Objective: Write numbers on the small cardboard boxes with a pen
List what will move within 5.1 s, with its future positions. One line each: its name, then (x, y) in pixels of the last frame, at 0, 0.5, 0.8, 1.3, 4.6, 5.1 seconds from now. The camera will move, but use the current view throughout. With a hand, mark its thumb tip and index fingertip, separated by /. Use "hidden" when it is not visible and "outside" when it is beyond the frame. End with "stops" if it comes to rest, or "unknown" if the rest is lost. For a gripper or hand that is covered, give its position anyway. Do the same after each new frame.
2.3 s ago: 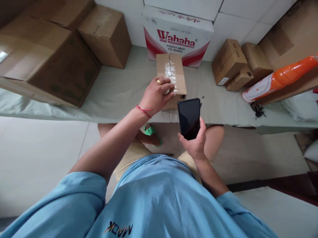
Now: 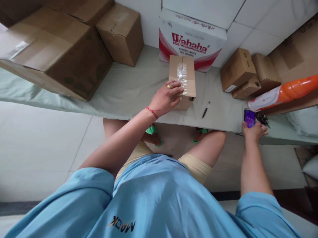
small cardboard box with shiny tape: (182, 81) (176, 95) (173, 97) (171, 108) (283, 53) (283, 53)
left hand: (179, 98)/(185, 91) (164, 113)/(167, 106) (162, 125)/(149, 99) (157, 128)/(147, 98) unknown

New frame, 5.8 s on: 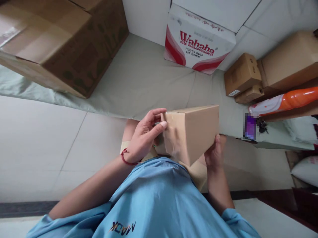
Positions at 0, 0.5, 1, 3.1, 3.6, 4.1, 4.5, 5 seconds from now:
small plain cardboard box with torn corner: (191, 134) (167, 127) (170, 133) (167, 148) (177, 130) (191, 116) (185, 113) (182, 113)
black and white pen: (210, 113) (210, 113) (210, 113) (210, 113) (210, 113) (210, 113) (210, 113) (205, 100)
left hand: (167, 123)/(166, 112) (141, 117)/(149, 117) (138, 127)/(144, 110) unknown
right hand: (218, 135)/(210, 128) (194, 161)/(205, 137) (210, 158)/(207, 141) (189, 180)/(189, 177) (205, 140)/(198, 135) unknown

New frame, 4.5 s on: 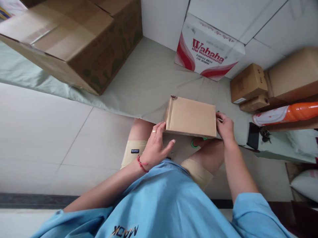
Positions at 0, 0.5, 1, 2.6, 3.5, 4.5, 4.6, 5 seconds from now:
black and white pen: (219, 119) (215, 107) (206, 76) (197, 60) (203, 71) (192, 83) stops
left hand: (172, 139)/(167, 123) (189, 129)/(188, 116) (191, 135)/(189, 112) stops
right hand: (214, 117)/(211, 115) (218, 117)/(218, 119) (192, 85)/(193, 85) (190, 73)/(189, 63) (193, 74)/(191, 79) (181, 92)/(181, 96) stops

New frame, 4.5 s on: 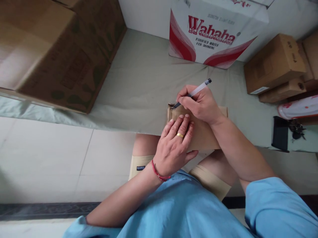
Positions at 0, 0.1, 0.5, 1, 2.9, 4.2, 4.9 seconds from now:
black smartphone: (280, 133) (280, 133) (280, 133) (280, 133) (280, 133) (277, 132) (224, 147)
black and white pen: (192, 93) (192, 93) (191, 94) (192, 94) (262, 95) (238, 114) (238, 114)
left hand: (199, 149)/(194, 123) (199, 149)/(194, 123) (198, 149)/(194, 123) (198, 149)/(195, 122) (195, 147)/(193, 123) (189, 146)/(191, 133) (145, 140)/(145, 141)
right hand: (180, 98)/(180, 104) (179, 98)/(181, 103) (178, 99)/(181, 104) (177, 100)/(180, 104) (245, 88)/(239, 87) (268, 133)/(288, 138) (197, 152)/(225, 132)

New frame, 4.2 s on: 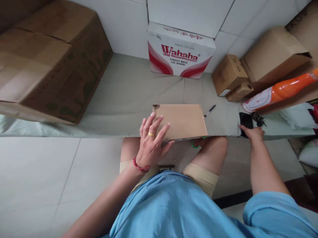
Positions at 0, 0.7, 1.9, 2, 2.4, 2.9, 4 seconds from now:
black smartphone: (246, 123) (184, 122) (227, 116) (228, 116) (242, 122) (246, 119) (245, 121)
small plain cardboard box with torn corner: (180, 122) (179, 123) (179, 123) (179, 123) (179, 123) (179, 123) (173, 125)
left hand: (171, 139)/(170, 126) (134, 145)/(135, 146) (118, 153)/(118, 153) (119, 153)/(119, 153) (120, 151)/(120, 151) (119, 152)/(119, 151) (139, 136)/(154, 139)
right hand: (240, 124)/(255, 126) (174, 138)/(192, 119) unknown

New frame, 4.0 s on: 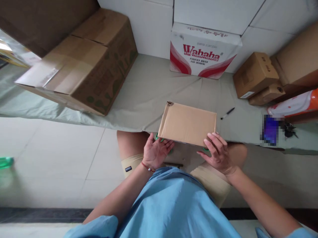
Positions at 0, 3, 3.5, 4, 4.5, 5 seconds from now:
small plain cardboard box with torn corner: (188, 125) (294, 45) stops
green-printed coconut cardboard box: (72, 76) (72, 76) (103, 88) (126, 97) (207, 137) (208, 137)
right hand: (199, 150)/(203, 141) (194, 122)/(190, 120) (195, 123)/(191, 120) (200, 127)/(198, 122) (240, 141)/(234, 134) (239, 152)/(238, 143)

